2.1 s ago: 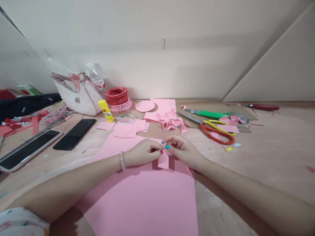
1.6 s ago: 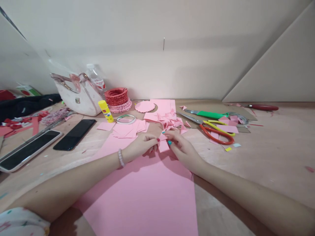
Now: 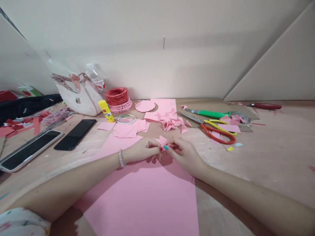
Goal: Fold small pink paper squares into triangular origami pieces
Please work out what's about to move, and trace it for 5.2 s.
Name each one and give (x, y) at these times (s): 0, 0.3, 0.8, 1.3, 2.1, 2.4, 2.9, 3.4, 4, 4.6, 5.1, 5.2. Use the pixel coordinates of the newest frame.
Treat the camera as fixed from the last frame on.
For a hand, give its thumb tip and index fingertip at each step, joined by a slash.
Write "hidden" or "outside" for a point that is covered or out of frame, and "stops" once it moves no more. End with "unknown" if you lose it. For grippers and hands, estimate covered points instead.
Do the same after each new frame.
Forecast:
small pink paper square: (163, 143) (164, 143) (165, 143) (165, 143) (165, 144) (163, 140) (164, 149) (164, 151) (163, 149) (160, 147) stops
left hand: (161, 152)/(162, 159) (159, 153)/(160, 158) (161, 152)/(159, 159) (162, 152)/(160, 156) (161, 152)/(158, 157) (157, 147)/(156, 151) (164, 145)/(159, 155) (164, 146)/(158, 155) (164, 145)/(156, 153) (160, 142)/(154, 151) (162, 144)/(156, 151) (163, 146)/(158, 153)
right hand: (168, 147)/(167, 151) (167, 148)/(167, 145) (166, 148)/(163, 138) (166, 149)/(163, 139) (174, 152)/(167, 140) (174, 148)/(167, 136) (165, 147)/(168, 159) (169, 144)/(171, 158) (168, 144)/(172, 156) (167, 145)/(168, 143) (166, 145)/(166, 147) (166, 146)/(166, 148)

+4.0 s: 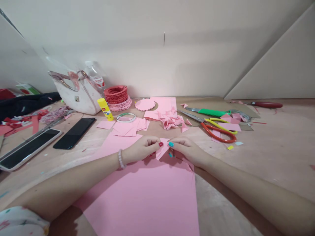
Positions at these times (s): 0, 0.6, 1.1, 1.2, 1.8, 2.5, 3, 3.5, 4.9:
left hand: (164, 143)/(156, 152) (160, 140)/(154, 150) (162, 143)/(156, 150) (163, 144)/(158, 151) (166, 147)/(162, 156) (165, 145)/(164, 138) (167, 148)/(168, 141) (167, 149)/(168, 142) (163, 143)/(161, 148)
right hand: (168, 143)/(172, 155) (167, 144)/(168, 141) (166, 144)/(166, 146) (166, 145)/(166, 147) (167, 147)/(165, 142) (165, 146)/(163, 145) (166, 143)/(166, 144) (167, 142)/(165, 142) (168, 142)/(166, 137)

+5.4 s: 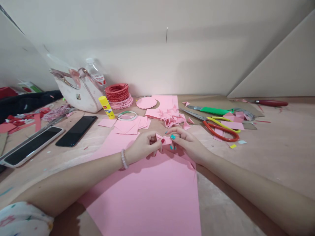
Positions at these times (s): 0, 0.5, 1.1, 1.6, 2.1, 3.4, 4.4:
left hand: (164, 140)/(164, 144) (163, 138)/(162, 143) (165, 139)/(164, 147) (161, 144)/(164, 151) (162, 145)/(165, 150) (162, 142)/(169, 143) (161, 143)/(169, 138)
right hand: (171, 138)/(168, 136) (169, 138)/(167, 144) (172, 142)/(168, 145) (169, 152)/(168, 161) (171, 148)/(164, 151) (170, 148)/(168, 152) (170, 142)/(167, 144)

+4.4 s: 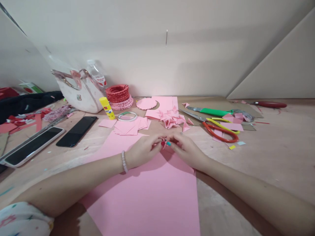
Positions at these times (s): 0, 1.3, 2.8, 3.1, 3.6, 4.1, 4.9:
left hand: (161, 144)/(169, 139) (162, 143)/(167, 144) (162, 143)/(169, 137) (162, 140)/(166, 137) (164, 140)/(165, 139) (164, 141)/(165, 141) (158, 139)/(162, 133)
right hand: (170, 142)/(166, 145) (171, 144)/(166, 145) (168, 143)/(165, 142) (169, 143)/(170, 149) (169, 145)/(168, 150) (169, 143)/(171, 152) (174, 140)/(172, 117)

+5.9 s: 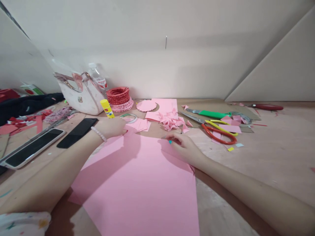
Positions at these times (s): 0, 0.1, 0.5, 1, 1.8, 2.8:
small pink paper square: (130, 129) (130, 129) (131, 128) (158, 124) (161, 136) (168, 155)
left hand: (126, 130)/(122, 131) (127, 131)/(122, 132) (125, 128)/(125, 129) (156, 128)/(156, 128) (162, 138)/(162, 143) (166, 157)/(169, 164)
right hand: (174, 142)/(166, 141) (174, 142)/(166, 141) (174, 143)/(166, 141) (172, 143)/(166, 127) (173, 138)/(170, 139) (166, 147)/(163, 136)

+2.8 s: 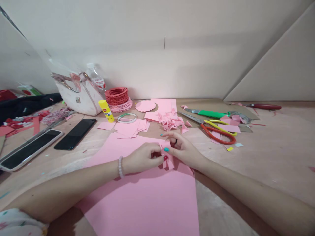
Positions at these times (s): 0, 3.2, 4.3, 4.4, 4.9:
small pink paper square: (167, 156) (167, 147) (164, 145) stops
left hand: (165, 158)/(168, 165) (134, 136)/(132, 135) (160, 149)/(162, 154) (159, 148)/(160, 156) (161, 148)/(160, 156)
right hand: (165, 148)/(162, 137) (166, 148)/(167, 152) (165, 147)/(163, 149) stops

